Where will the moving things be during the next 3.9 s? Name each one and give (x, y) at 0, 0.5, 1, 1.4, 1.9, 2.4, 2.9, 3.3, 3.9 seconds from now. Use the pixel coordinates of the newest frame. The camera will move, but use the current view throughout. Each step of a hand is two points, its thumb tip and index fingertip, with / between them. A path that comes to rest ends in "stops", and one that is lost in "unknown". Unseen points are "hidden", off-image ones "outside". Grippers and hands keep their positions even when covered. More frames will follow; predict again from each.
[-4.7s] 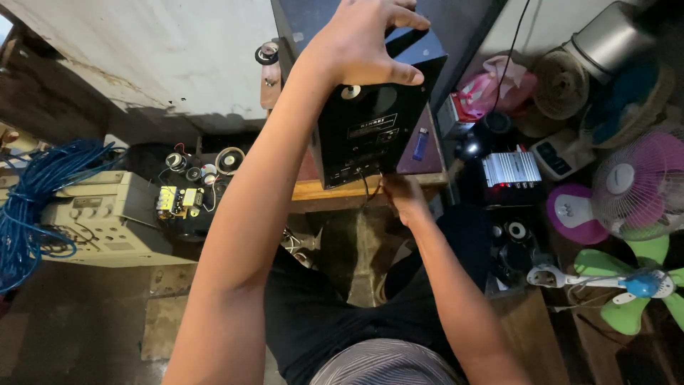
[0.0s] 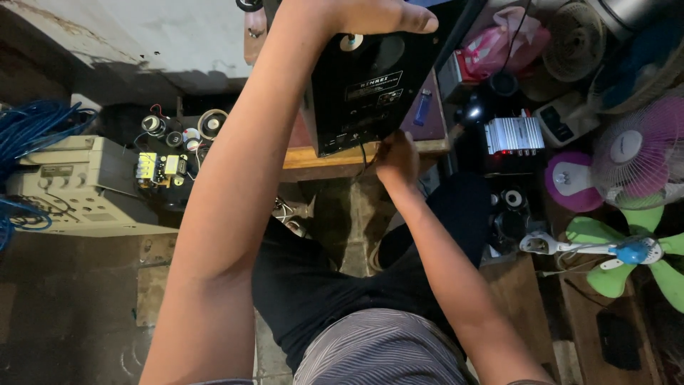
red-handled screwdriver: hidden hidden (391, 168) (419, 126) (413, 130) stops
right hand: (381, 143)/(385, 145) (383, 140)/(379, 151) (387, 138)/(380, 145) (408, 119)/(403, 123) (405, 121)/(402, 121) stops

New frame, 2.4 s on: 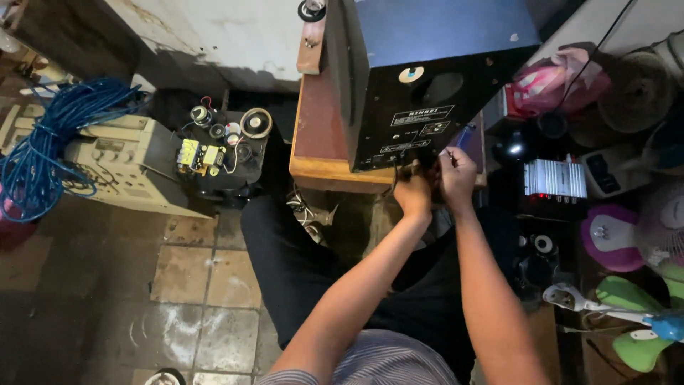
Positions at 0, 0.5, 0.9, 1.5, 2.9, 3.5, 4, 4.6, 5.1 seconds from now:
red-handled screwdriver: (451, 159) (450, 158) (450, 157) (450, 158) (450, 159) (449, 160) (448, 161) (437, 156) (433, 153)
left hand: (413, 160)/(416, 166) (414, 164)/(413, 162) (416, 158)/(415, 157) (416, 158)/(413, 162) (419, 164)/(420, 162) (421, 159)/(416, 164) (421, 206)/(425, 209) (240, 109)/(242, 104) (240, 121)/(239, 118)
right hand: (443, 153)/(439, 151) (441, 150)/(436, 150) (441, 149)/(437, 147) (441, 151)/(437, 150) (442, 150)/(440, 149) (441, 152)/(439, 151) (439, 155)/(436, 153) (431, 148)/(425, 158) (425, 141)/(420, 155)

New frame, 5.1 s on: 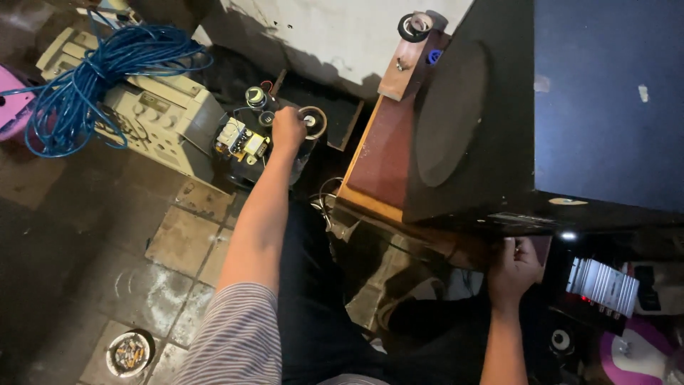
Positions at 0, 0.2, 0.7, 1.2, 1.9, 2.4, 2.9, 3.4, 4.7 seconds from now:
red-handled screwdriver: (516, 249) (516, 249) (499, 265) (480, 282) (441, 253) (437, 259) (436, 270) (435, 252) (435, 250)
left hand: (302, 123)/(302, 119) (297, 125)/(304, 121) (348, 167)/(349, 156) (431, 244)/(434, 236) (429, 270)/(432, 271) (418, 260)/(422, 264) (423, 239)/(415, 211) stops
right hand: (512, 232)/(499, 245) (516, 235)/(501, 244) (515, 244)/(516, 235) (476, 277)/(491, 267) (435, 253)/(440, 242) (438, 252)/(427, 253) (441, 254)/(428, 254) (439, 242)/(426, 239) (432, 245)/(425, 248)

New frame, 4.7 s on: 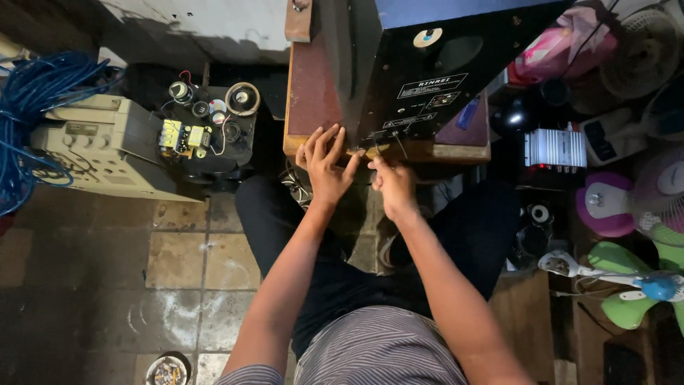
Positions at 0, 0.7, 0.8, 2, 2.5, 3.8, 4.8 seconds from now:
left hand: (361, 152)/(345, 131) (362, 154)/(345, 131) (361, 154)/(345, 131) (360, 154)/(344, 132) (359, 155)/(345, 132) (361, 153)/(345, 132) (358, 155)/(356, 149)

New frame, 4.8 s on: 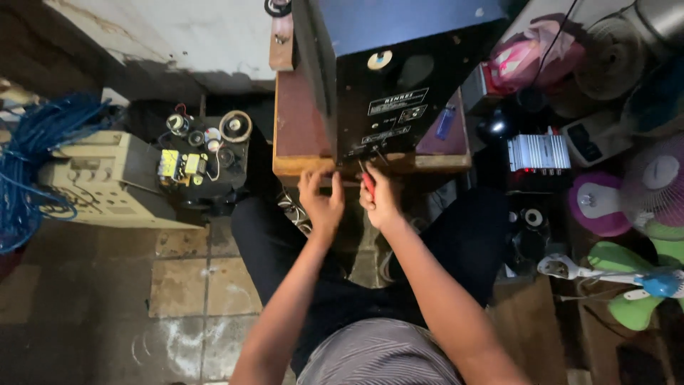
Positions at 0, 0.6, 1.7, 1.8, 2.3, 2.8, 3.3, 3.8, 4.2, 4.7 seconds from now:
red-handled screwdriver: (368, 181) (370, 184) (365, 181) (367, 188) (370, 188) (372, 189) (366, 180) (369, 188) (377, 193) (390, 203)
left hand: (338, 171)/(335, 165) (357, 166)/(356, 176) (354, 168)/(353, 175) (354, 169)/(353, 175) (359, 167)/(360, 173) (359, 169)/(359, 173) (358, 162)/(357, 173) (359, 163)/(362, 166) (361, 160)/(368, 163) (361, 163)/(366, 161)
right hand: (362, 165)/(361, 176) (363, 172)/(367, 176) (359, 178)/(361, 182) (359, 171)/(363, 178) (362, 170)/(367, 180) (363, 171)/(369, 176) (360, 172)/(365, 176) (367, 193)/(366, 190) (369, 189)/(370, 189) (388, 204)/(385, 203)

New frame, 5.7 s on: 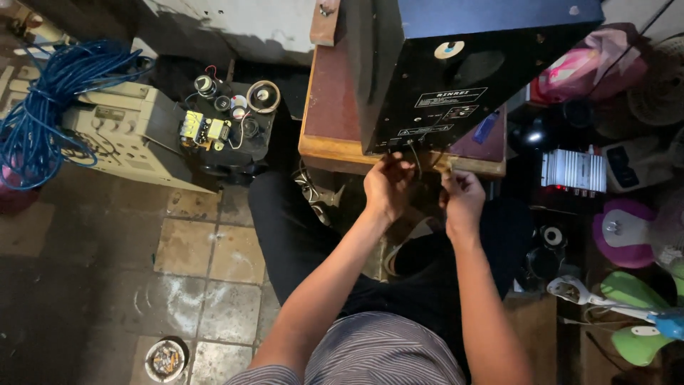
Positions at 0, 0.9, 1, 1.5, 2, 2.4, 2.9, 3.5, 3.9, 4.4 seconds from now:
red-handled screwdriver: (448, 176) (458, 155) (456, 155) (454, 152) (453, 151) (462, 159) (396, 172) (385, 161) stops
left hand: (389, 157)/(399, 156) (343, 169)/(355, 174) (320, 153)/(331, 159) (252, 83)/(252, 79) (255, 80)/(253, 77) (300, 99)/(298, 85) (370, 118)/(363, 110) (467, 36)/(480, 9) (401, 28)/outside (395, 33)/outside
right hand: (446, 171)/(446, 177) (448, 154)/(454, 156) (449, 154)/(453, 156) (451, 149)/(452, 151) (452, 152)/(452, 152) (463, 159)/(461, 157) (396, 175)/(392, 172) (389, 165)/(379, 162) (387, 161)/(380, 170) (379, 158)/(379, 160)

